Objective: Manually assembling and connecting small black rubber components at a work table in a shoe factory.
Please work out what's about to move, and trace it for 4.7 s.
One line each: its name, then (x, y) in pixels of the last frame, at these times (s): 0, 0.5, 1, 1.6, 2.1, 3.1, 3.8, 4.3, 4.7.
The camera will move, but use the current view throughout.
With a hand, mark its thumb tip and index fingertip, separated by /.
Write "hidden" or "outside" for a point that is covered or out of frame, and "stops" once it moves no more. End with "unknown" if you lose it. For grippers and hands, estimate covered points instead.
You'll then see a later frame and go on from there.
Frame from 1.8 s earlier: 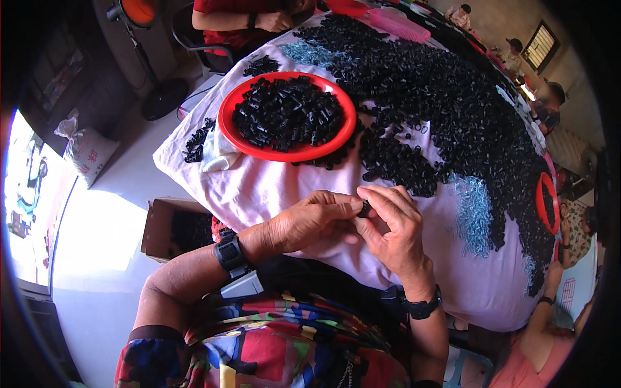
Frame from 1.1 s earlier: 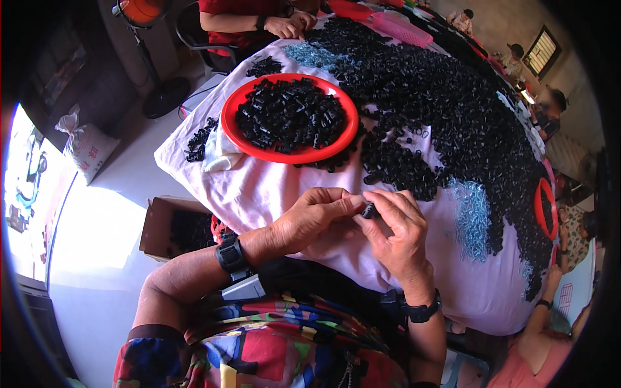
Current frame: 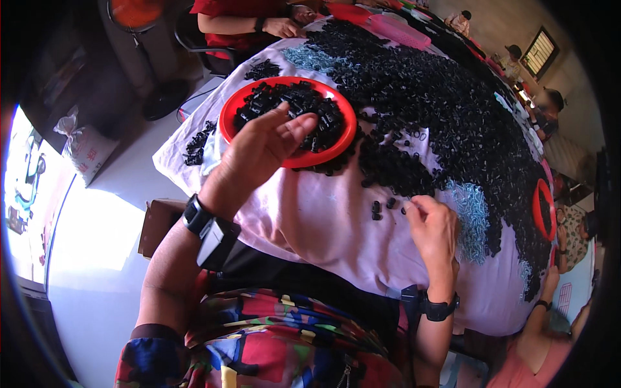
small black rubber sleeve: (376, 207) (376, 207) (365, 205) (353, 203) (353, 211) (372, 220) (370, 222) (371, 220) (360, 209)
left hand: (284, 106)/(306, 115) (368, 209)/(382, 198) (354, 199)/(365, 189) (345, 197)/(358, 199) (350, 196)/(362, 206) (365, 225)/(375, 219) (365, 226)/(371, 221) (364, 222)/(373, 218) (354, 213)/(367, 207)
right hand: (409, 203)/(413, 196) (416, 210)/(410, 199) (445, 214)/(446, 209) (444, 219)/(445, 215) (437, 211)/(440, 208) (385, 220)/(383, 213) (382, 224)/(379, 214) (382, 222)/(378, 210) (402, 217)/(400, 212)

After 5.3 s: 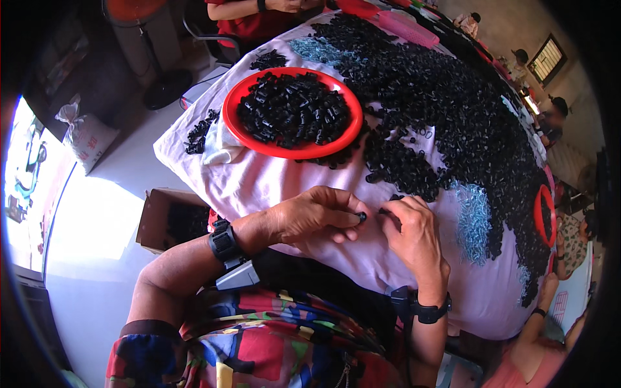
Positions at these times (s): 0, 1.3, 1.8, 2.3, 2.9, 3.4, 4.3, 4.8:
small black rubber sleeve: (361, 217) (368, 213) (368, 213) (368, 214) (368, 220) (368, 212) (374, 211) (371, 215)
left hand: (356, 221)/(366, 216) (363, 216)/(373, 213) (363, 216)/(370, 213) (366, 218)/(371, 215) (359, 228)/(362, 220) (364, 214)/(366, 212) (365, 205)/(371, 224) (365, 206)/(373, 226)
right hand: (388, 215)/(386, 204) (385, 217)/(384, 199) (380, 219)/(377, 202) (380, 219)/(376, 206) (377, 222)/(376, 215) (373, 225)/(373, 204) (371, 219)/(377, 194) (367, 221)/(371, 200)

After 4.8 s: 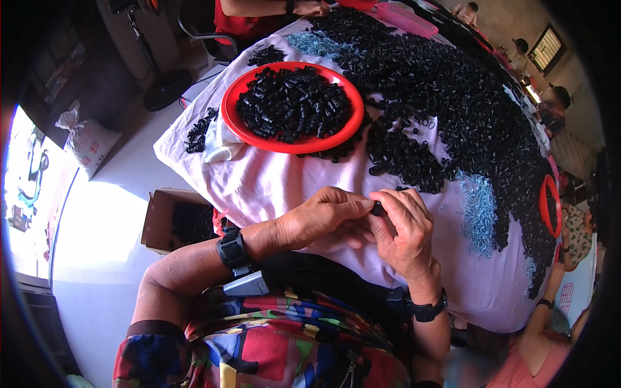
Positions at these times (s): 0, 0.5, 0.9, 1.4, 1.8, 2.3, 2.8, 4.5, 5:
left hand: (369, 199)/(378, 219) (371, 203)/(375, 210) (366, 190)/(377, 207) (306, 104)/(332, 117) (351, 361)/(433, 304) (403, 268)/(419, 253) (405, 197)/(402, 191) (375, 199)/(386, 185) (383, 209)/(390, 198)
right hand: (373, 214)/(376, 193) (373, 215)/(375, 187) (377, 212)/(378, 189) (429, 191)/(434, 187) (430, 199)/(432, 186) (446, 199)/(453, 178) (431, 203)/(430, 196) (438, 210)/(439, 207) (410, 203)/(409, 197)

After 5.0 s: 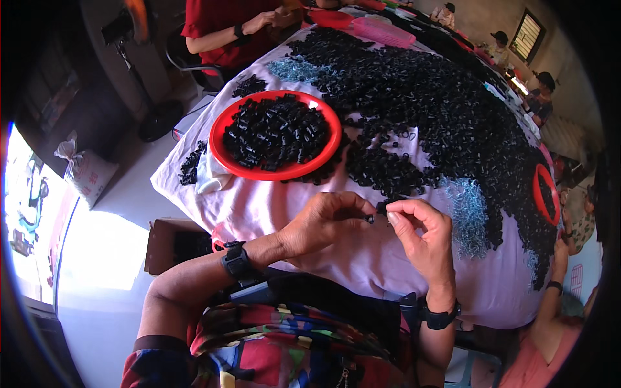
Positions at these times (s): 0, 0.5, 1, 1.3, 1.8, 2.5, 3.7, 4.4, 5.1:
small black rubber sleeve: (370, 219) (366, 221) (361, 219) (358, 223) (348, 205) (350, 209) (353, 209) (358, 219) (359, 215)
left hand: (366, 224)/(372, 213) (360, 226)/(364, 218) (355, 225)/(362, 221) (353, 224)/(361, 219) (341, 207)/(346, 204) (348, 214)/(358, 209) (348, 212)/(359, 210) (353, 223)/(364, 218) (353, 218)/(360, 213)
right hand: (391, 215)/(389, 210) (374, 217)/(372, 210) (370, 220)/(369, 214) (367, 225)/(363, 216) (397, 215)/(399, 196) (387, 203)/(387, 200) (375, 211)/(371, 201) (366, 214)/(357, 203) (368, 214)/(365, 203)

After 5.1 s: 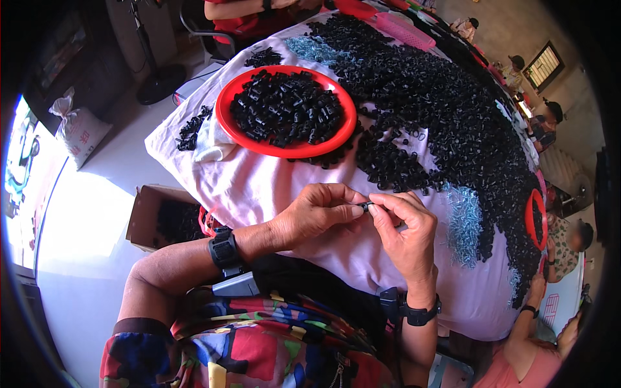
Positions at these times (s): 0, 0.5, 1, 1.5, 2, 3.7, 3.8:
left hand: (358, 209)/(364, 205) (359, 213)/(367, 206) (358, 214)/(364, 210) (354, 221)/(355, 215) (351, 220)/(351, 214) (360, 213)/(364, 229) (360, 213)/(364, 229)
right hand: (374, 207)/(373, 195) (375, 210)/(374, 199) (374, 213)/(373, 205) (366, 219)/(368, 212) (365, 215)/(365, 212) (361, 222)/(364, 197) (361, 222)/(364, 197)

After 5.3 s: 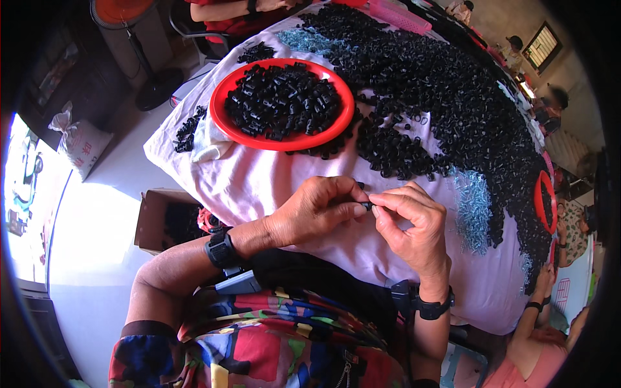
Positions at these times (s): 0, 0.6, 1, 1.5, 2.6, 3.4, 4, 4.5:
left hand: (360, 211)/(364, 206) (355, 219)/(358, 206) (360, 196)/(359, 202) (360, 191)/(365, 202) (360, 200)/(367, 218) (363, 198)/(370, 208) (352, 182)/(363, 196) (324, 118)/(330, 134)
right hand: (378, 206)/(376, 195) (374, 213)/(376, 208) (364, 215)/(369, 190) (361, 211)/(365, 183) (363, 211)/(365, 191) (365, 211)/(366, 179) (366, 206)/(372, 182) (395, 193)/(401, 185)

